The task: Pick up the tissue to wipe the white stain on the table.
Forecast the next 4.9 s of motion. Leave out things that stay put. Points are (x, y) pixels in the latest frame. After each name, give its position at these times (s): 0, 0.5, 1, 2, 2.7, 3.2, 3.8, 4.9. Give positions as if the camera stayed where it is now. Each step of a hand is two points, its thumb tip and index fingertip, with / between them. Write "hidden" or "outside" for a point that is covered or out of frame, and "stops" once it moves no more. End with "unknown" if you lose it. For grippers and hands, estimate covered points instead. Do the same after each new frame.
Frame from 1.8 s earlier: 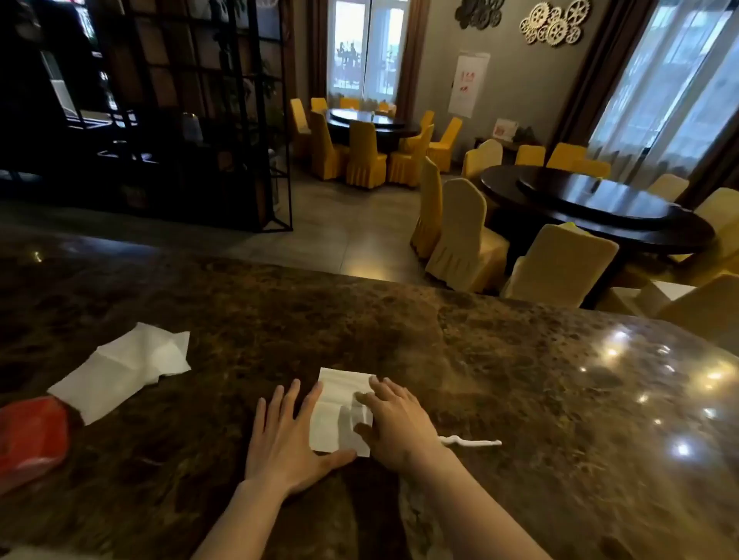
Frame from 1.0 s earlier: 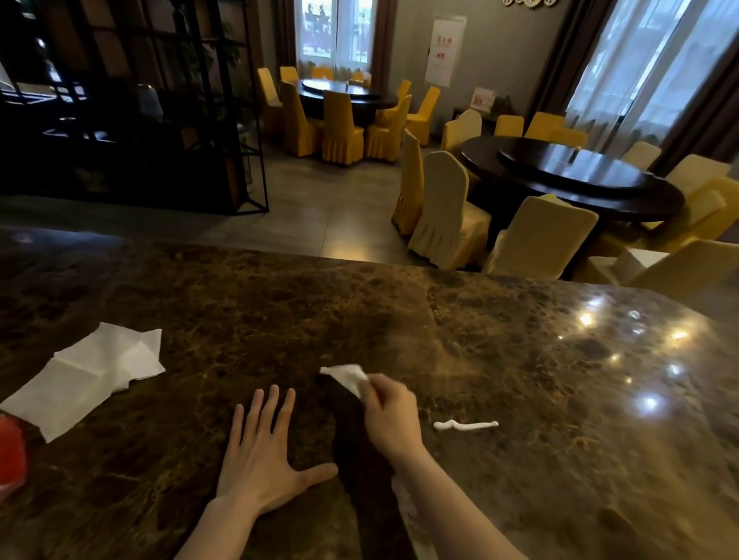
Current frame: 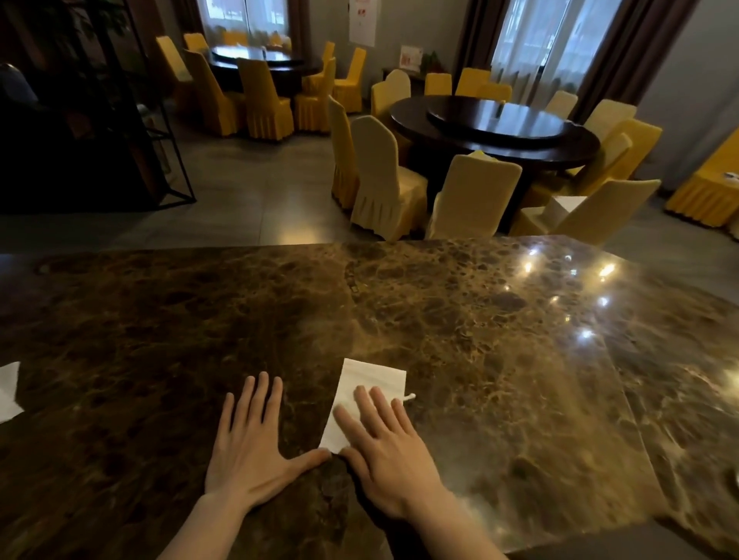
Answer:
white folded tissue: (365, 404) (393, 392) (410, 396) (432, 395) (474, 385) (485, 387) (482, 394) (502, 384)
right hand: (343, 444)/(341, 401) (369, 424)/(371, 386) (379, 433)/(382, 394) (438, 408)/(428, 405) (474, 411)/(474, 377) (479, 402)/(476, 372) (479, 409)/(477, 375) (505, 396)/(497, 367)

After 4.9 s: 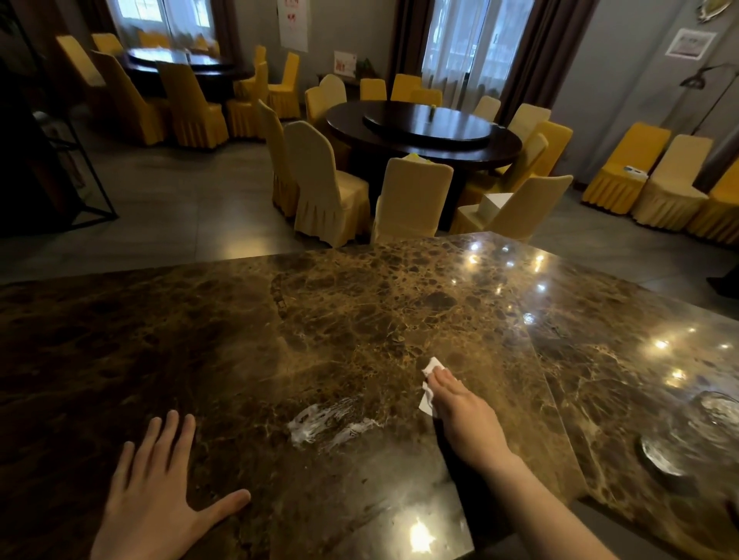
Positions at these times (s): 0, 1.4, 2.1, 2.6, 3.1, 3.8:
white folded tissue: (432, 387) (406, 418) (405, 379) (362, 404) (354, 387) (359, 425)
right hand: (435, 399)/(426, 370) (414, 434)/(402, 398) (409, 387)/(406, 355) (365, 415)/(359, 379) (358, 399)/(354, 364) (350, 444)/(355, 402)

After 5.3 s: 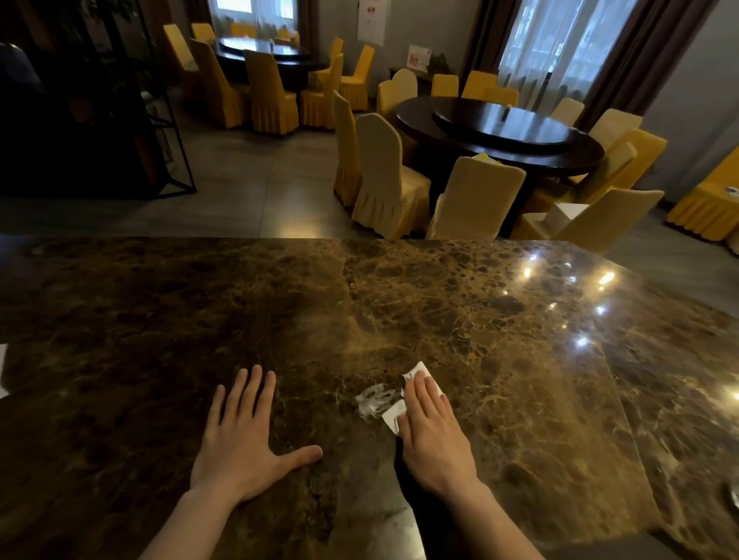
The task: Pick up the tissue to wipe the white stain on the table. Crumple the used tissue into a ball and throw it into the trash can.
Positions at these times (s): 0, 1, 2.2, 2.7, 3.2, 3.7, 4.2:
white folded tissue: (409, 398) (381, 386) (378, 386) (366, 383) (348, 429) (409, 381) (378, 402)
right hand: (402, 409)/(413, 372) (375, 397)/(385, 360) (386, 409)/(368, 384) (370, 394)/(361, 388) (348, 449)/(336, 434) (394, 399)/(388, 400) (368, 436)/(364, 441)

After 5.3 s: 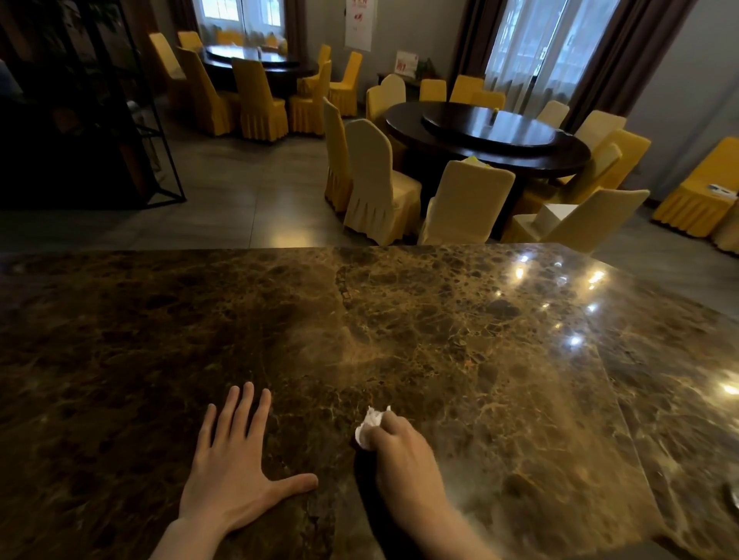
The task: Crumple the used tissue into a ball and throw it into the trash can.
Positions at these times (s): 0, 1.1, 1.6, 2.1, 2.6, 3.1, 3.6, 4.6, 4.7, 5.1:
white folded tissue: (371, 427) (438, 400) (436, 394) (374, 381) (412, 380) (448, 388) (426, 400) (388, 457) (394, 469) outside
left hand: (317, 473)/(260, 384) (317, 475)/(260, 384) (318, 474)/(260, 383) (318, 473)/(260, 383) (319, 473)/(261, 382) (318, 471)/(261, 382) (318, 472)/(261, 383) (317, 473)/(263, 386) (316, 473)/(263, 388) (325, 494)/(267, 411)
right hand: (359, 464)/(361, 454) (439, 413)/(439, 419) (434, 405)/(432, 411) (373, 382)/(369, 383) (417, 390)/(412, 383) (450, 405)/(443, 401) (425, 412)/(416, 411) (405, 470)/(387, 459) (406, 485)/(389, 467) outside

